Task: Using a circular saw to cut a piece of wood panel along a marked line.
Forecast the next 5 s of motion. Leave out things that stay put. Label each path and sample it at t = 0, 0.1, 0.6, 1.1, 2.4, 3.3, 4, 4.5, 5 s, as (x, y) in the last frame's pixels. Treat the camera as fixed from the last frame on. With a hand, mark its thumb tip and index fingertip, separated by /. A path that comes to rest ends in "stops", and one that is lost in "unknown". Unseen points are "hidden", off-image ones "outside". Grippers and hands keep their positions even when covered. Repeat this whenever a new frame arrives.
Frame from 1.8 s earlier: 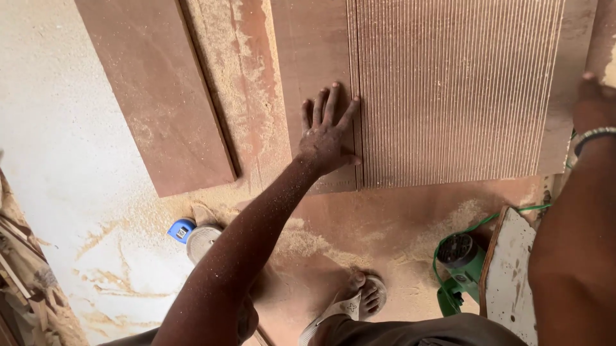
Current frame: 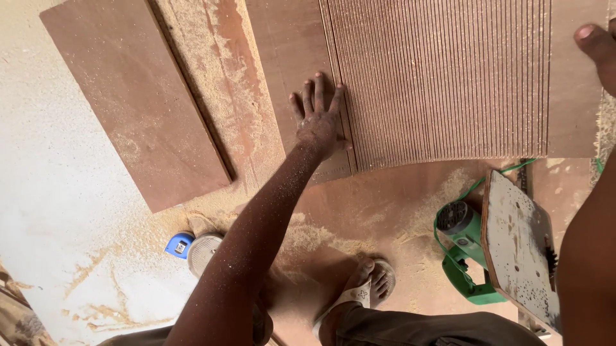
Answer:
grooved plywood panel: (419, 43) (418, 46) (416, 43) (412, 50) (397, 55) (401, 34) stops
left hand: (349, 150)/(340, 83) (349, 151)/(340, 84) (349, 150)/(340, 83) (349, 151)/(342, 83) (348, 154)/(338, 84) (358, 137)/(335, 74) (349, 93)/(345, 45) (339, 92)/(335, 63) (345, 122)/(337, 46)

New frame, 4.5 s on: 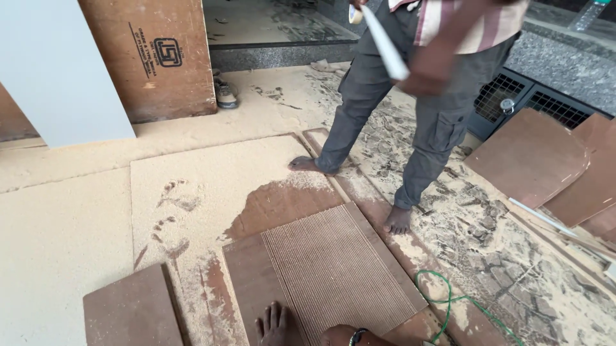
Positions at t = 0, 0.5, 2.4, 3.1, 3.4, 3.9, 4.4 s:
left hand: (289, 329)/(283, 306) outside/(284, 293) unknown
right hand: outside (332, 302)/(336, 303) outside/(344, 345) (350, 284)/(363, 266) (335, 312)/(336, 292) (327, 297)/(327, 278) (296, 273)/(299, 261)

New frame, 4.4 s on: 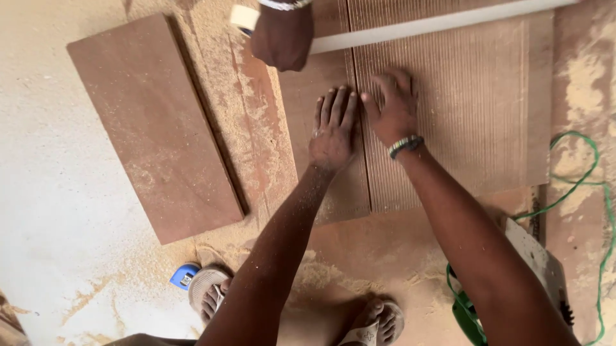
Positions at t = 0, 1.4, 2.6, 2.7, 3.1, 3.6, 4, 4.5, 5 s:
left hand: (356, 121)/(351, 89) (354, 119)/(350, 90) (355, 121)/(347, 90) (355, 121)/(347, 91) (353, 120)/(348, 90) (354, 120)/(347, 89) (353, 120)/(348, 91) (335, 105)/(331, 72) (336, 76)/(327, 38)
right hand: (366, 94)/(375, 76) (352, 76)/(361, 76) (346, 74)/(360, 74) (345, 73)/(359, 75) (354, 73)/(351, 48) (358, 75)/(344, 44) (352, 74)/(339, 44) (353, 74)/(336, 40) (351, 82)/(339, 38)

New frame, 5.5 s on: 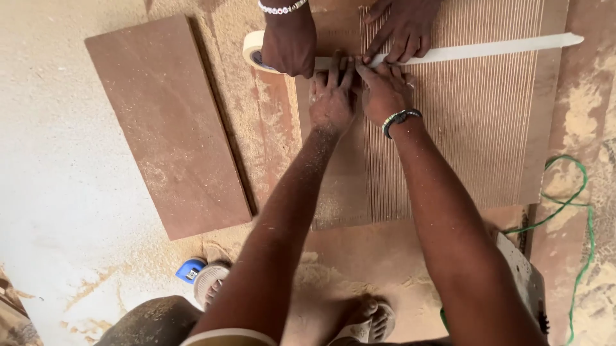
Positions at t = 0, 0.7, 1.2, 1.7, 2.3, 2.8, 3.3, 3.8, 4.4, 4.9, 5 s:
plain rectangular plywood board: (169, 127) (169, 127) (169, 127) (169, 127) (169, 127) (169, 127) (184, 100) (198, 109) (289, 99) (292, 112) (294, 107)
left hand: (353, 93)/(350, 57) (345, 96)/(341, 62) (349, 95)/(342, 61) (381, 164)/(375, 115) (379, 166)/(376, 117) (230, 162)/(210, 131) (184, 172)/(173, 177) (194, 174)/(200, 200) (255, 148)/(252, 172) (267, 181)/(259, 191) (260, 187)/(249, 194)
right hand: (369, 94)/(359, 63) (358, 96)/(351, 63) (366, 134)/(361, 104) (379, 193)/(393, 189) (376, 194)/(395, 193) (394, 199)/(400, 197) (273, 204)/(286, 191) (273, 165)/(278, 185) (377, 163)/(373, 169) (372, 266)/(363, 263) (358, 247)/(348, 243)

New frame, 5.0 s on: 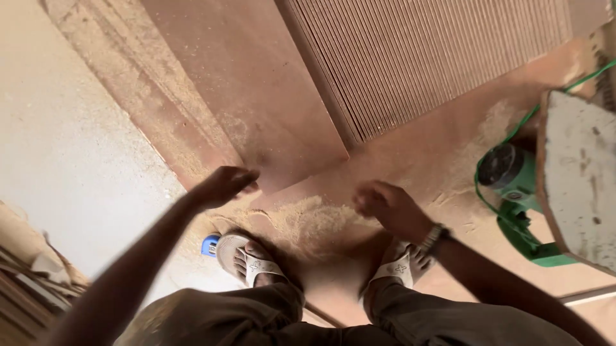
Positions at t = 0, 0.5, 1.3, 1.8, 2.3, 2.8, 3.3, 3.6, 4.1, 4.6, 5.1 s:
plain rectangular plywood board: (250, 72) (256, 75) (251, 75) (245, 75) (243, 84) (242, 87) (246, 87) (248, 88) (253, 84) (247, 90) (249, 75)
green circular saw: (545, 185) (545, 185) (545, 185) (545, 185) (545, 185) (545, 185) (545, 185) (545, 185) (545, 185) (545, 185) outside
left hand: (250, 170)/(252, 178) (212, 47)/(193, 55) (193, 41)/(177, 54) (186, 39)/(175, 45) (186, 57)/(180, 62) (195, 63)/(184, 82) (195, 62)/(186, 80) (196, 61)/(184, 77) (189, 54)/(181, 69) (303, 133)/(247, 31) (309, 136)/(253, 32)
right hand: (361, 199)/(357, 195) (350, 162)/(345, 167) (348, 160)/(343, 164) (343, 162)/(339, 164) (339, 168)/(338, 174) (344, 173)/(341, 177) (345, 170)/(344, 176) (345, 170)/(344, 177) (347, 171)/(345, 177) (546, 258)/(517, 246) outside

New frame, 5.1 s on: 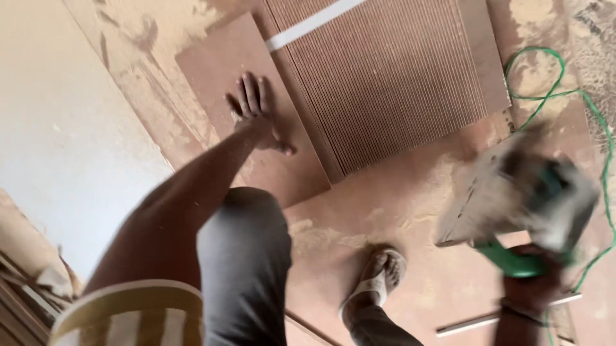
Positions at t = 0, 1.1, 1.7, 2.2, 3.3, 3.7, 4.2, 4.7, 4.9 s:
green circular saw: (515, 204) (388, 188) (375, 169) (360, 135) (321, 15) (302, 9) (470, 144) (459, 229) (462, 232)
left hand: (295, 152)/(261, 74) (305, 149)/(273, 73) (283, 100)/(281, 68) (297, 154)/(273, 89) (289, 146)/(278, 90) (286, 153)/(277, 97) (294, 155)/(277, 87) (303, 160)/(273, 83) (303, 160)/(273, 83)
right hand: (545, 257)/(537, 244) (416, 241)/(397, 238) (402, 219)/(383, 217) (387, 182)/(369, 181) (338, 32)/(324, 48) outside (517, 182)/(503, 187) (458, 264)/(451, 253) (446, 261)/(439, 249)

